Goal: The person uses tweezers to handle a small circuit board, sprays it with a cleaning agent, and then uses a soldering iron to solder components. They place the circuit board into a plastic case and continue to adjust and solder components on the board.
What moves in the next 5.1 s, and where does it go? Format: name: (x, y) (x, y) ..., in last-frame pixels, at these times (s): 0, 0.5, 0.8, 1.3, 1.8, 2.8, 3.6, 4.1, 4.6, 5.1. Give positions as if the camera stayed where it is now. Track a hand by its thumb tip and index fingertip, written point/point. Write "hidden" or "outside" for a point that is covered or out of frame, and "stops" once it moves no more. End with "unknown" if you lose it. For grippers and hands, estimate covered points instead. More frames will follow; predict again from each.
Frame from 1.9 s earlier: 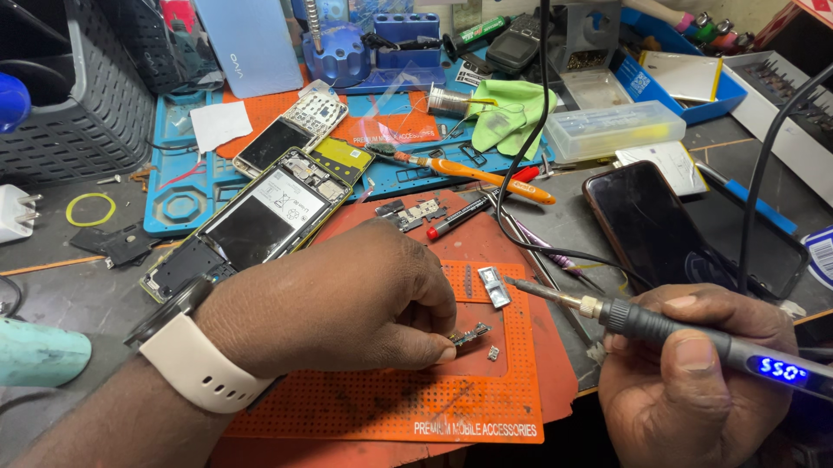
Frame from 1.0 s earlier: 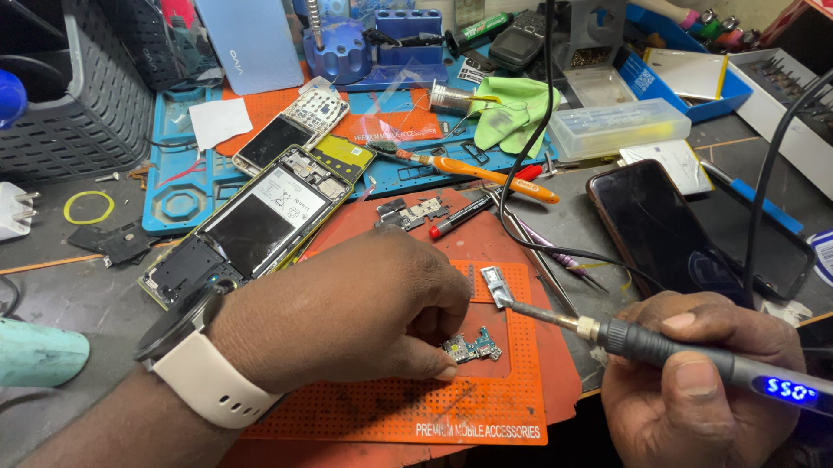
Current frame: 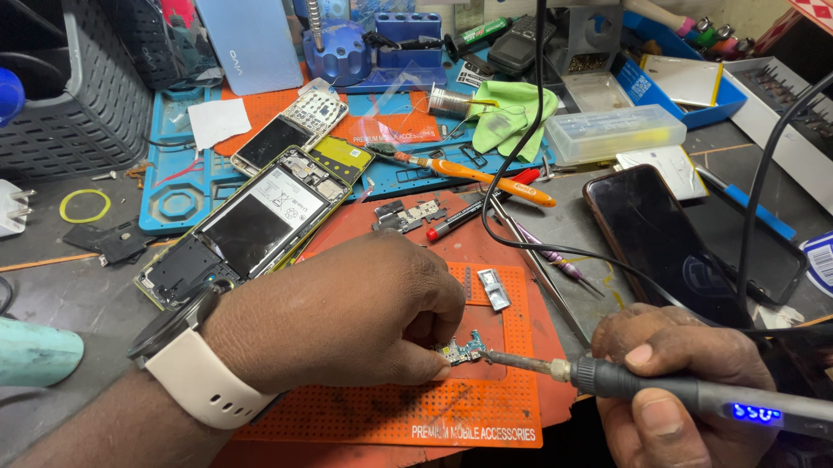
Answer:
grey soldering iron with blue digital display: (683, 393) (676, 393) (675, 391) (674, 393) (674, 395) (675, 393) (681, 397) (679, 391) (673, 390) (663, 390)
left hand: (435, 375)/(424, 352) (444, 378)/(422, 354) (437, 376)/(421, 352) (419, 355)/(429, 338) (419, 359)/(428, 339) (430, 363)/(419, 345) (422, 361)/(419, 345) (461, 382)/(409, 351) (455, 376)/(413, 350) (467, 383)/(411, 351)

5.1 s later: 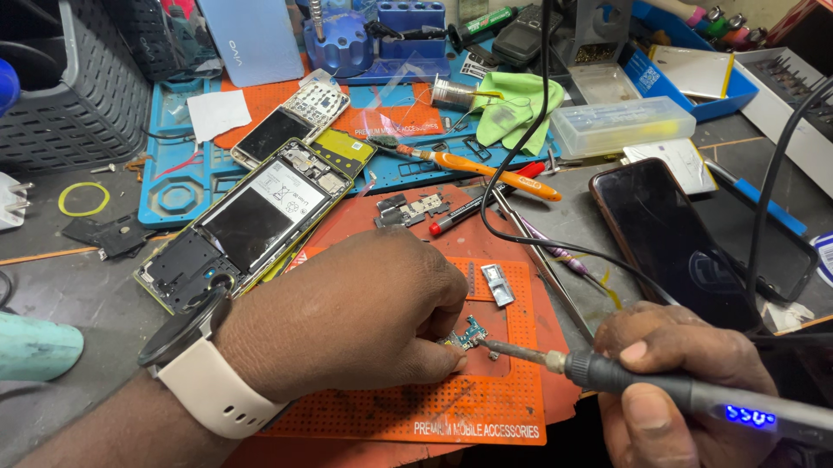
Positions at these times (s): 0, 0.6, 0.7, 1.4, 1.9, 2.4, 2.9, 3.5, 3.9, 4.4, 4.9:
grey soldering iron with blue digital display: (675, 390) (695, 382) (711, 381) (708, 395) (701, 394) (682, 392) (681, 395) (695, 404) (689, 408) (660, 406) (665, 414)
left hand: (472, 381)/(415, 347) (455, 369)/(418, 347) (455, 365)/(425, 346) (460, 358)/(417, 348) (447, 370)/(409, 351) (448, 375)/(412, 348) (451, 376)/(414, 349) (458, 379)/(414, 346) (449, 368)/(422, 348) (455, 363)/(422, 346) (456, 374)/(418, 348)
right hand: (646, 379)/(651, 346) (671, 374)/(676, 346) (689, 373)/(690, 345) (679, 378)/(680, 362) (671, 373)/(667, 356) (650, 376)/(648, 355) (649, 379)/(649, 353) (661, 384)/(663, 355) (646, 394)/(649, 366) (620, 390)/(626, 371) (616, 394)/(626, 365)

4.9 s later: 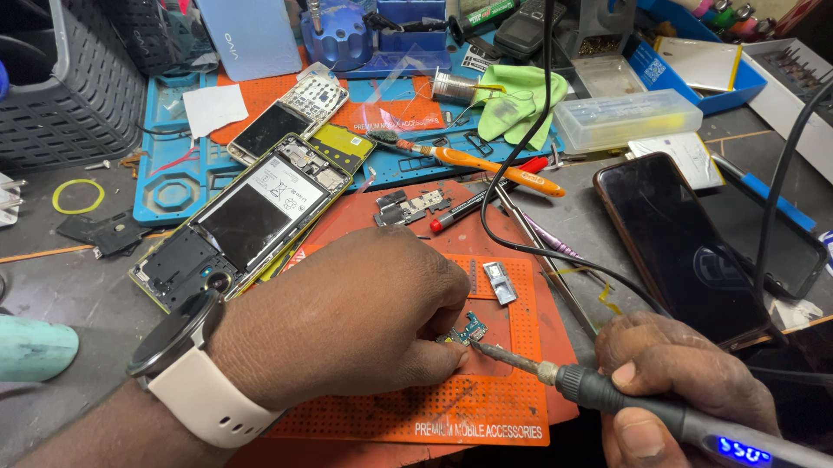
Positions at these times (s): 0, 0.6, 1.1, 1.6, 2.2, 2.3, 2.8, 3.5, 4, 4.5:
grey soldering iron with blue digital display: (668, 413) (671, 412) (668, 412) (690, 402) (696, 401) (695, 402) (690, 398) (731, 391) (804, 177) outside
left hand: (455, 372)/(416, 346) (452, 366)/(419, 345) (455, 372)/(421, 344) (445, 361)/(414, 343) (449, 350)/(413, 344) (448, 353)/(415, 344) (452, 352)/(416, 345) (453, 348)/(407, 342) (429, 358)/(412, 336) (439, 355)/(410, 335)
right hand: (617, 393)/(628, 363) (625, 402)/(637, 369) (624, 398)/(635, 370) (658, 384)/(661, 364) (662, 389)/(658, 354) (661, 388)/(658, 353) (658, 386)/(655, 361) (704, 382)/(704, 364) (787, 162)/(771, 118) outside

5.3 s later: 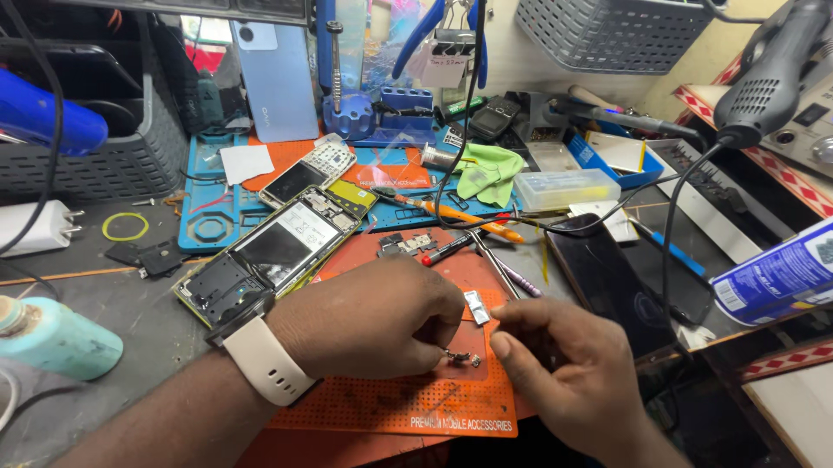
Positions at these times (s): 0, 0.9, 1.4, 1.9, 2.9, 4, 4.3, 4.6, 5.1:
small teal circuit board: (458, 358) (477, 346) (485, 322) (486, 321) (487, 318) (473, 317) (473, 308) (463, 321) (453, 325)
opened smartphone with exposed battery: (267, 257) (267, 257) (267, 257) (267, 257) (315, 233) (373, 349) stops
left hand: (438, 365)/(420, 349) (455, 359)/(447, 342) (468, 338)/(442, 311) outside (348, 277)/(311, 198) (399, 399)/(411, 317) stops
right hand: (498, 344)/(497, 319) (506, 365)/(513, 310) (498, 322)/(509, 306) (503, 334)/(504, 320) (511, 343)/(515, 328) (485, 345)/(497, 326) (483, 345)/(491, 325) (474, 359)/(483, 342) (473, 352)/(479, 335)

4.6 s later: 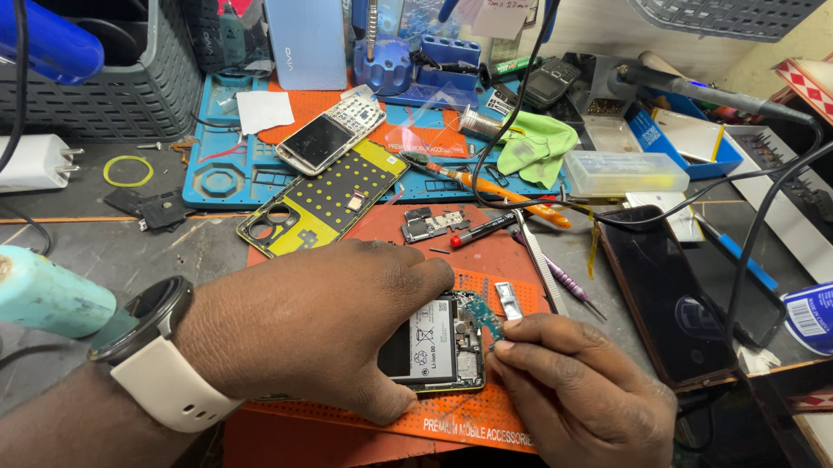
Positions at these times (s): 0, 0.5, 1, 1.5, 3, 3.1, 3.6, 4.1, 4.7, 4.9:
left hand: (403, 408)/(425, 298) (399, 408)/(423, 299) (401, 401)/(419, 305) (404, 404)/(421, 303) (417, 399)/(451, 300) (414, 402)/(461, 300) (427, 402)/(468, 294) (419, 406)/(473, 306) stops
right hand: (493, 363)/(507, 346) (493, 355)/(503, 336) (497, 348)/(512, 323) (489, 357)/(502, 322) (465, 363)/(489, 340) (466, 359)/(489, 340) (475, 351)/(496, 330) (473, 353)/(496, 332) (473, 355)/(492, 326) (470, 358)/(485, 325)

